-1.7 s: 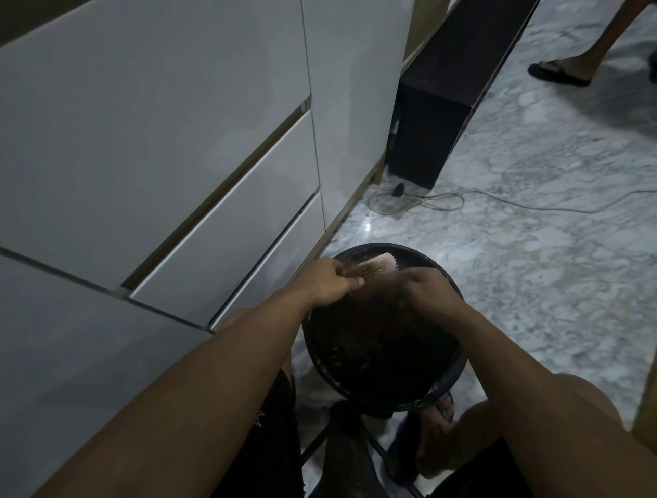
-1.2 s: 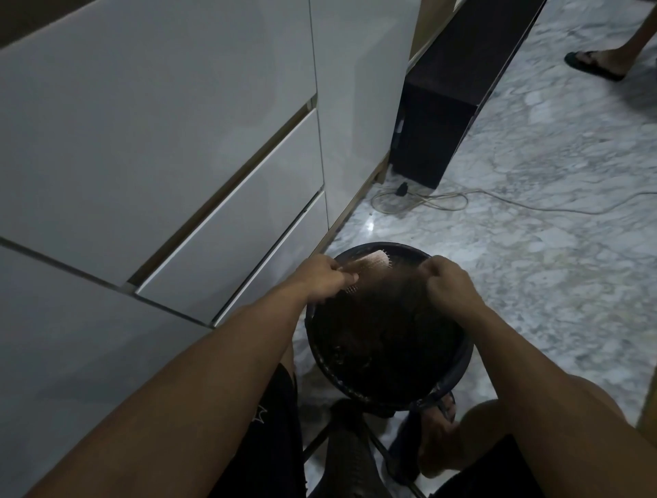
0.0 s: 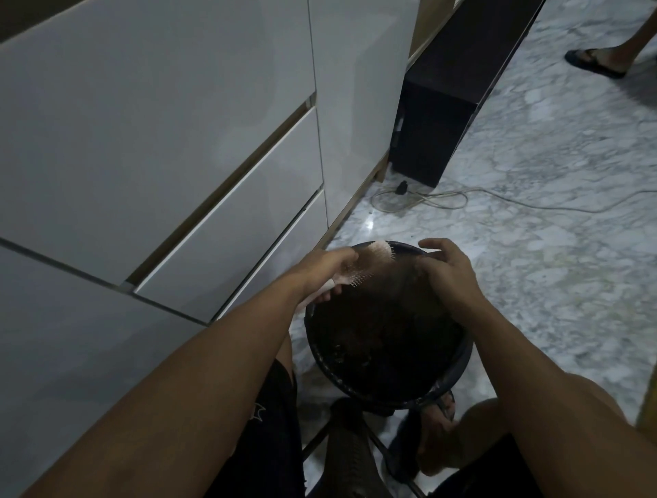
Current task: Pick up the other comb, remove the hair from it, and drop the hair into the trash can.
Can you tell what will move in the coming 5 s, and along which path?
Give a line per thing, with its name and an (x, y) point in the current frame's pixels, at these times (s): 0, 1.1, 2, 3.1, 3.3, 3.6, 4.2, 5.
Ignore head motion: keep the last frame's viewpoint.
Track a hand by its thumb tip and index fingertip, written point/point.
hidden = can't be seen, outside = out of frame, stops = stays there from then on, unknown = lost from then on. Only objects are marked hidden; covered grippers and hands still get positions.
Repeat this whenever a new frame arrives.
pink hairbrush comb: (348, 273) (350, 262) (330, 243) (356, 276) (356, 275) (357, 274) (343, 257) (353, 265)
clump of brown hair: (394, 271) (394, 268) (375, 269) (383, 273) (384, 272) (383, 271) (380, 260) (388, 277)
left hand: (356, 253)/(352, 278) (360, 252)/(345, 274) (337, 237)/(328, 257) (374, 272)/(361, 288) (373, 266)/(359, 287) (376, 261)/(359, 283) (359, 245)/(340, 268) (365, 266)/(358, 280)
right hand: (421, 261)/(418, 244) (425, 259)/(419, 256) (400, 286)/(401, 290) (397, 274)/(381, 261) (392, 273)/(389, 259) (394, 274)/(382, 263) (395, 272)/(398, 278) (399, 263)/(398, 255)

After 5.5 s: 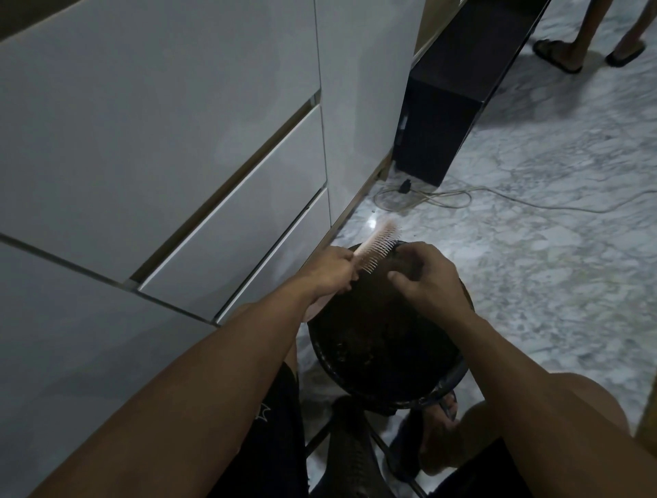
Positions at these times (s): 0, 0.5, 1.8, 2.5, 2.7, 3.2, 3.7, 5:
pink hairbrush comb: (354, 264) (357, 265) (354, 270) (362, 271) (346, 253) (357, 273) (366, 278) (363, 282)
left hand: (350, 271)/(361, 269) (355, 275)/(364, 268) (347, 281)/(358, 265) (357, 279)/(362, 264) (347, 261)/(348, 255) (355, 277)/(357, 267) (358, 278)/(364, 277) (356, 287)/(361, 281)
right hand: (388, 273)/(396, 250) (403, 284)/(401, 285) (407, 283)/(401, 279) (396, 268)/(393, 281) (399, 277)/(399, 294) (391, 275)/(400, 257) (383, 278)/(380, 258) (432, 252)/(426, 243)

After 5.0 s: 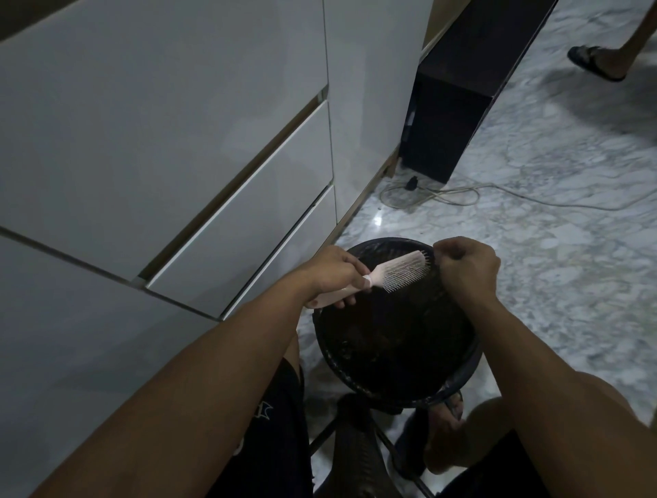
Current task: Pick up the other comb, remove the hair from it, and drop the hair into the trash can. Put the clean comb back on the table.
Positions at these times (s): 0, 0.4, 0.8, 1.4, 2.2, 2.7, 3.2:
pink hairbrush comb: (370, 280) (375, 283) (390, 263) (357, 20) outside outside outside
left hand: (363, 285)/(368, 279) (370, 284)/(372, 278) (395, 271)/(388, 259) (357, 101)/(333, 97) outside outside outside
right hand: (440, 250)/(435, 241) (437, 251)/(438, 253) (415, 224)/(431, 216) outside outside outside outside

